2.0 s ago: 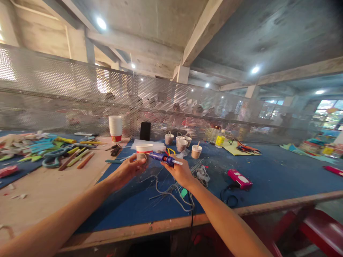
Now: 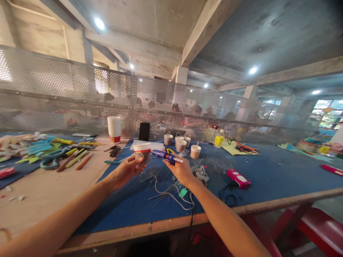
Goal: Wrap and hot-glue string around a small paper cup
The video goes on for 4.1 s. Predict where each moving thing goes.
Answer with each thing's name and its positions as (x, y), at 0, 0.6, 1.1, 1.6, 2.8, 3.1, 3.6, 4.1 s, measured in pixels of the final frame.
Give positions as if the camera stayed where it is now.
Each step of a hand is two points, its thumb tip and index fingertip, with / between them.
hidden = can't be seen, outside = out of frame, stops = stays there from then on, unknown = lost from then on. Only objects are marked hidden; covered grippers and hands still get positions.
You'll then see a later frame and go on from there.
blue hot glue gun: (165, 156) (164, 156) (175, 148) (168, 159) (162, 161) stops
right hand: (165, 162)/(166, 157) (163, 163)/(166, 159) (173, 152)/(175, 153) (169, 164)/(176, 169) (153, 156)/(152, 161) (158, 152)/(157, 156) (159, 152)/(159, 157) (159, 153)/(160, 158)

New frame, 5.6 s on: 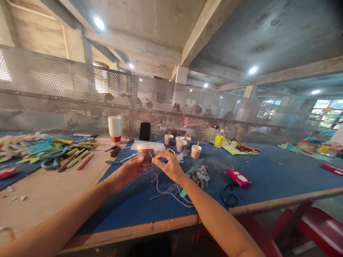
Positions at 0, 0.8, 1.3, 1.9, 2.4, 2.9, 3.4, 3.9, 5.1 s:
left hand: (144, 157)/(151, 154) (146, 160)/(154, 156) (146, 161)/(155, 156) (146, 162)/(155, 157) (144, 161)/(154, 158) (148, 160)/(154, 158) (150, 162)/(155, 159) (149, 161)/(154, 160) (141, 155)/(150, 155)
right hand: (154, 159)/(154, 164) (160, 154)/(160, 159) (160, 154)/(161, 159) (159, 157)/(160, 161) (158, 156)/(160, 161) (158, 155)/(159, 160) (156, 156)/(156, 161) (156, 156)/(157, 162) (163, 163)/(159, 159)

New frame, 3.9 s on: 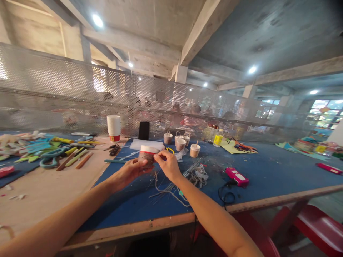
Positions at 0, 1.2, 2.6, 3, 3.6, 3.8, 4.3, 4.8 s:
blue hot glue gun: hidden hidden (171, 145) (165, 153) (161, 156) stops
left hand: (148, 160)/(153, 159) (140, 154)/(149, 154) (143, 157)/(148, 155) (144, 158)/(149, 156) (145, 160)/(150, 156) stops
right hand: (155, 155)/(156, 161) (162, 162)/(158, 158) (169, 151)/(166, 154) (159, 161)/(161, 163) (160, 163)/(160, 160) (160, 162)/(161, 160) (159, 162)/(163, 162) (160, 162)/(164, 163)

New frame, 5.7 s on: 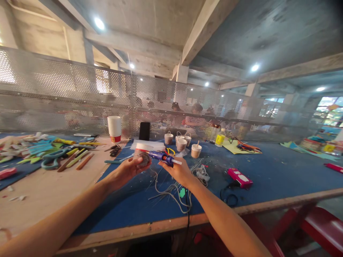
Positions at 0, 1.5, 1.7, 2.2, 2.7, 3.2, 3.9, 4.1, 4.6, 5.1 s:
blue hot glue gun: (161, 157) (173, 159) (173, 160) (178, 162) stops
right hand: (160, 164)/(164, 161) (172, 161)/(180, 165) (174, 161)/(183, 165) (149, 162)/(152, 158) (156, 158)/(157, 158) (159, 153)/(160, 155) (158, 155)/(160, 157) stops

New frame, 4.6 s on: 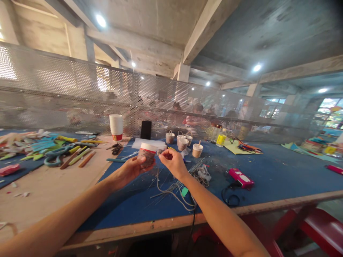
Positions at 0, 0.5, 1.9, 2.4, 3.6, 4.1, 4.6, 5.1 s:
left hand: (146, 158)/(153, 156) (146, 158)/(152, 156) (147, 159)/(154, 157) (147, 159)/(154, 157) (149, 160)/(155, 154) (154, 163)/(157, 159) stops

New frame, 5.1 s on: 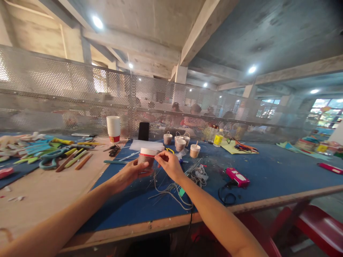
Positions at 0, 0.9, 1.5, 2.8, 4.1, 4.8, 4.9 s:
blue hot glue gun: (179, 162) (179, 162) (179, 162) (174, 152) (161, 156) stops
left hand: (149, 163)/(153, 159) (146, 160)/(150, 159) (146, 161)/(150, 159) (142, 161)/(146, 158) (146, 161)/(147, 158) stops
right hand: (155, 156)/(157, 160) (152, 163)/(152, 164) (155, 159)/(155, 162) (177, 152)/(180, 157) (159, 163)/(161, 160) (160, 163)/(161, 157) (160, 163)/(162, 157)

